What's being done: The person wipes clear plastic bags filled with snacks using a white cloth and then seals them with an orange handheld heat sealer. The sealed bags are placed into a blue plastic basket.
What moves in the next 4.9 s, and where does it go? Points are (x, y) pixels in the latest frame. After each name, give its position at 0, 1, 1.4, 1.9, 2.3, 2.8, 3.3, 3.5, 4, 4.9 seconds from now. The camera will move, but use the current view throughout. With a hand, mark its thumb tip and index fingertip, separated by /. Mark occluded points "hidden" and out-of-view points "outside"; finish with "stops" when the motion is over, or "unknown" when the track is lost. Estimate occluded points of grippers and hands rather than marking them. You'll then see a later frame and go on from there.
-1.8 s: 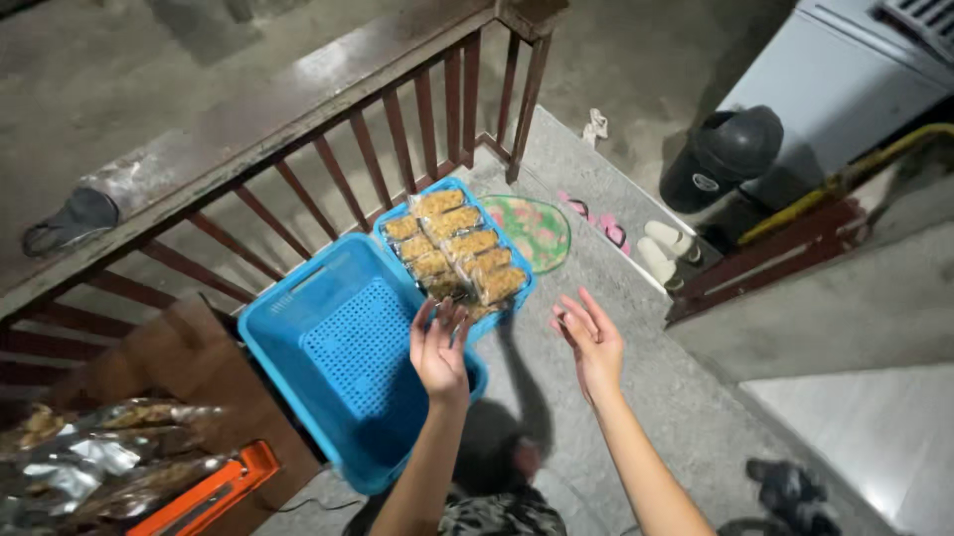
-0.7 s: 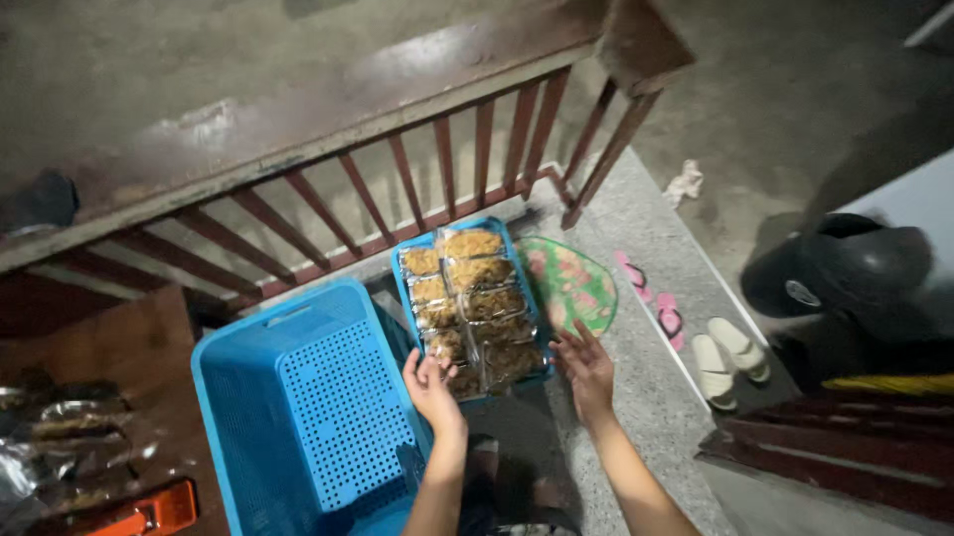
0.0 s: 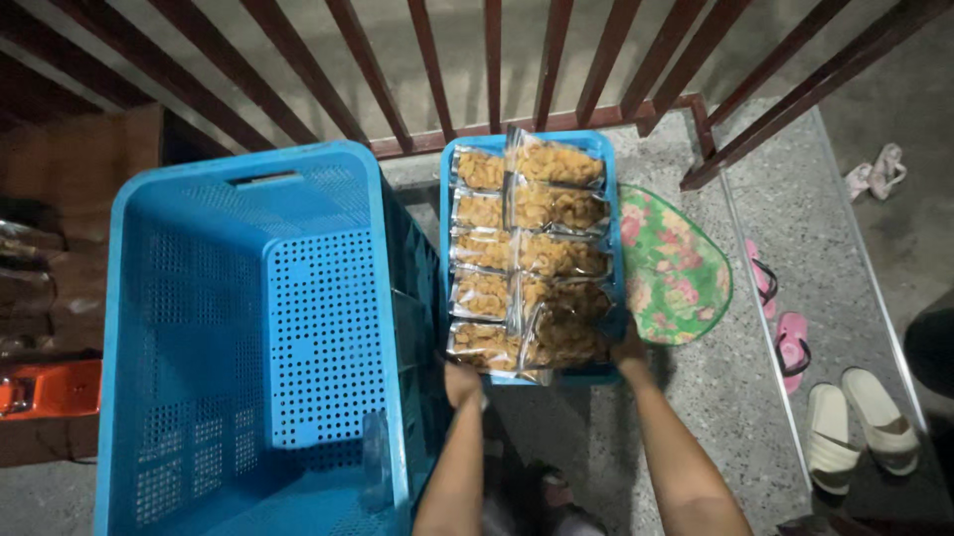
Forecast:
blue crate packed with rows of snack bags: (531, 258) (519, 286) (526, 291) (538, 304) stops
large blue perforated basket: (261, 350) (261, 350) (261, 350) (261, 350) (355, 332) (361, 328) (360, 344) stops
left hand: (465, 348)/(431, 348) (480, 398)/(454, 413) (504, 420)/(490, 406) (222, 460)/(206, 446) (236, 460)/(210, 443) (231, 460)/(213, 438) (152, 520)/(151, 493) outside outside outside
right hand: (598, 328)/(629, 297) (619, 355)/(625, 313) (599, 327)/(615, 300) (471, 355)/(496, 307) (462, 377)/(475, 329) (458, 376)/(472, 324) (476, 386)/(482, 353) (485, 394)/(483, 366) (229, 426)/(253, 355) outside

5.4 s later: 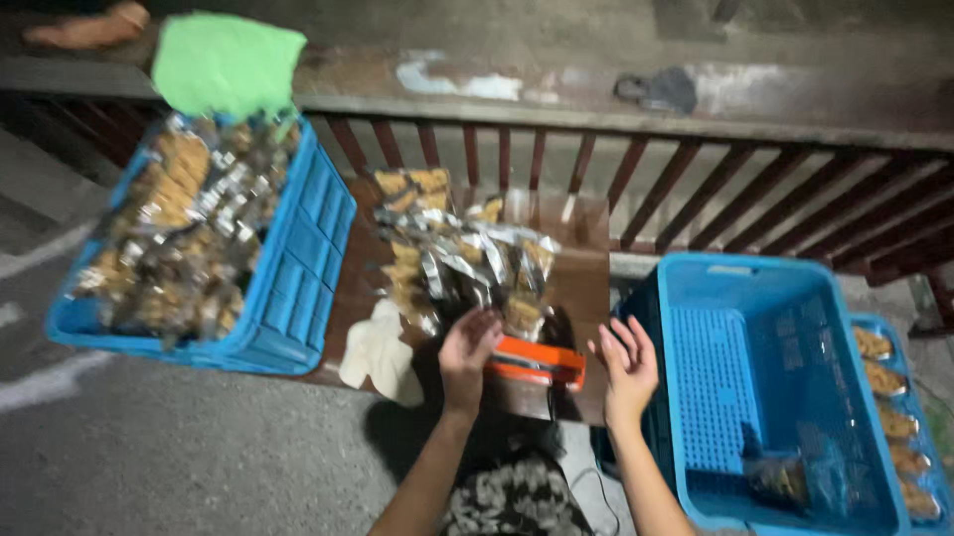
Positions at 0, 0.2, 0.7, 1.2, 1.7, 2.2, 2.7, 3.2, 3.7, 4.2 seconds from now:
white cloth: (380, 354) (380, 354) (380, 354) (380, 354) (380, 354) (380, 354) (380, 354) (387, 365) (395, 354) (393, 337)
clear snack bag: (522, 314) (522, 314) (522, 314) (522, 314) (522, 314) (522, 314) (522, 314) (522, 314) (502, 327) (575, 324)
left hand: (491, 334)/(482, 309) (501, 349)/(493, 325) (508, 376)/(504, 353) (482, 381)/(478, 359) (443, 347)/(440, 326) (431, 301)/(430, 282) (388, 314)/(386, 306) (397, 350)/(388, 348) (412, 343)/(407, 338) (442, 328)/(442, 317)
right hand: (609, 342)/(631, 319) (600, 351)/(620, 327) (586, 370)/(604, 344) (567, 377)/(585, 349) (509, 349)/(529, 322) (478, 310)/(502, 283) (502, 322)/(503, 316) (501, 322)/(501, 317) (499, 337)/(504, 312) (570, 342)/(584, 322)

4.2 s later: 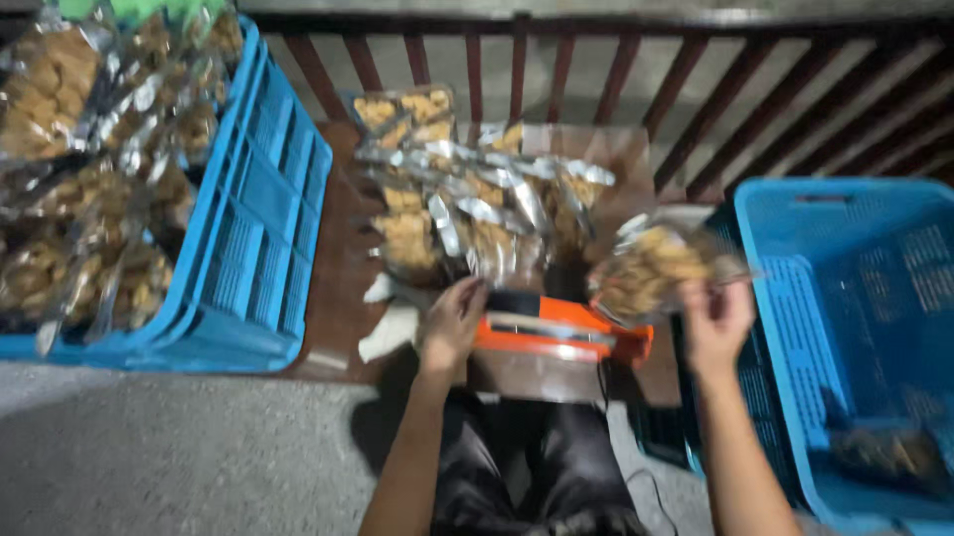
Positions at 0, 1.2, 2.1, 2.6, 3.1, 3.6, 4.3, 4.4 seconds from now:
clear snack bag: (656, 271) (550, 409) stops
left hand: (481, 293)/(478, 279) (492, 286)/(486, 286) stops
right hand: (686, 285)/(703, 254) (564, 391)/(547, 379) (571, 392)/(565, 375) (570, 390)/(564, 378) (569, 390)/(562, 378) stops

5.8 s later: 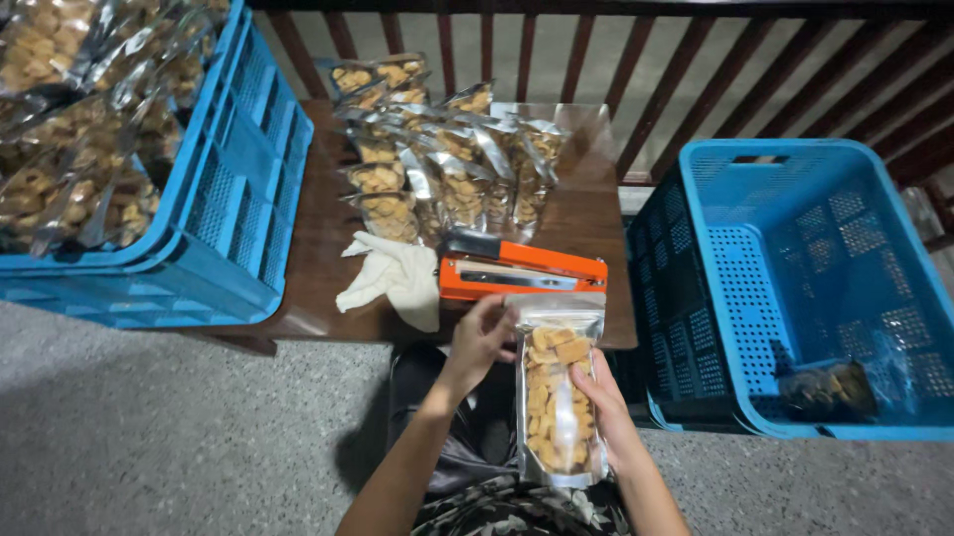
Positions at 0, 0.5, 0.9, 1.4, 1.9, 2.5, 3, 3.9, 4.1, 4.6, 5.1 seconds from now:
clear snack bag: (560, 392) (823, 359) (851, 318) (815, 328) (799, 338) stops
clear snack bag: (531, 189) hidden hidden hidden hidden (543, 168) (581, 237) (525, 329) stops
left hand: (513, 311)/(515, 300) (804, 320)/(831, 318) (810, 439)/(784, 396) (776, 457)/(762, 425) (821, 427)/(804, 391) (534, 199)/(534, 186) (560, 250)/(524, 189) (462, 240)/(452, 225) (462, 241)/(453, 228) (458, 246)/(446, 230) (457, 252)/(445, 238)
right hand: (573, 371)/(567, 342) (803, 379)/(841, 294) (848, 319)/(870, 293) (831, 322)/(841, 323) (811, 298)/(844, 287) (554, 180)/(566, 153) (623, 214)/(618, 194) (527, 339)/(528, 324) stops

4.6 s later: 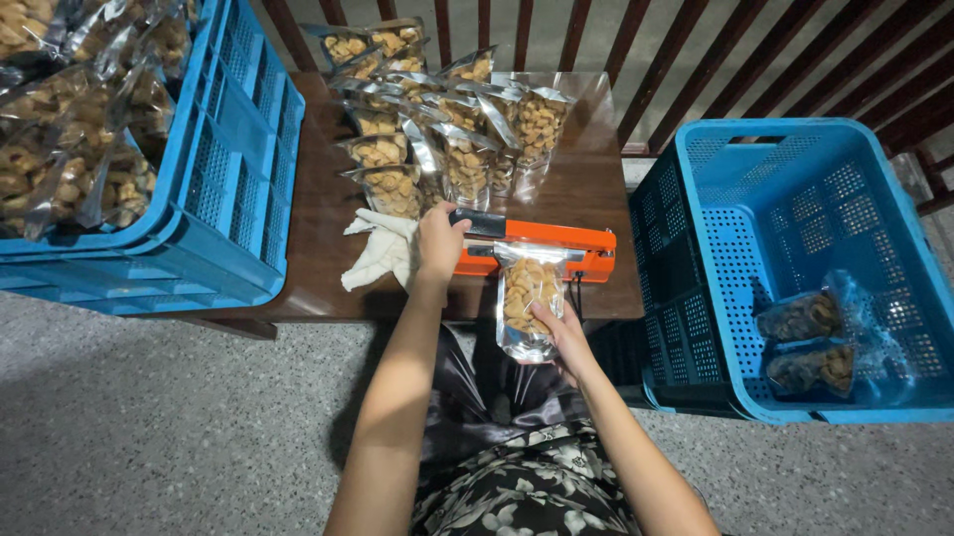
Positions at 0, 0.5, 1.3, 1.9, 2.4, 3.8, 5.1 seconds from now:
clear snack bag: (529, 302) (532, 303) (530, 303) (530, 304) (531, 302) (582, 314) (795, 285)
left hand: (467, 222)/(454, 205) (466, 228)/(453, 214) (463, 227)/(450, 213) (462, 227)/(449, 214) (462, 228)/(449, 214) (600, 299)/(568, 254) (780, 310)/(778, 294)
right hand: (535, 305)/(533, 293) (537, 308)/(538, 296) (535, 310)/(536, 298) (534, 310)/(534, 297) (536, 309)/(536, 296) (619, 345)/(613, 315) (820, 278)/(831, 269)

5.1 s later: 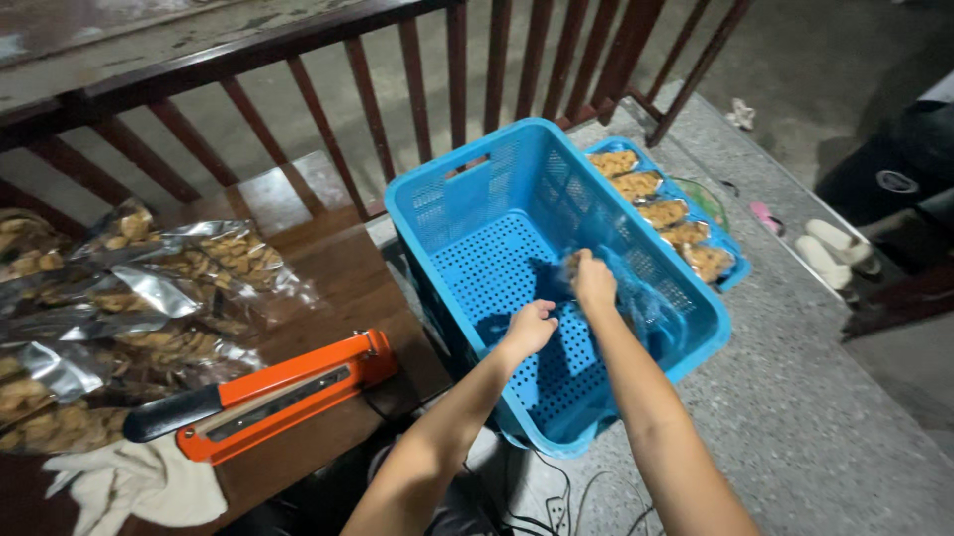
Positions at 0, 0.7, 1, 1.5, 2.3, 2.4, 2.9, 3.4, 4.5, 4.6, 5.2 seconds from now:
orange heat sealer: (276, 396) (276, 396) (276, 396) (276, 396) (276, 396) (274, 414) (300, 402) (305, 400) (312, 393) (313, 394) (303, 398)
clear snack bag: (574, 275) (585, 296) stops
clear snack bag: (195, 315) (195, 315) (195, 315) (212, 333) (281, 523) (292, 521) (277, 498) (278, 502) (280, 493) (278, 493) (274, 500)
left hand: (558, 319)/(553, 301) (429, 258)/(433, 253) (203, 292)/(202, 314) (198, 282)/(214, 286) (182, 433)/(164, 420) (166, 432)/(152, 423) (187, 429)/(164, 418) (194, 433)/(177, 418) (201, 431)/(182, 421) (202, 430)/(181, 420) (186, 438)/(174, 425)
right hand: (577, 271)/(582, 258) (442, 270)/(444, 252) (288, 333)/(286, 309) (234, 379)/(230, 315) (288, 519)/(294, 475) (300, 507)/(297, 491) (285, 482)/(281, 473) (283, 488)/(282, 466) (286, 478)/(289, 464) (285, 479)/(288, 465) (280, 486)/(281, 469)

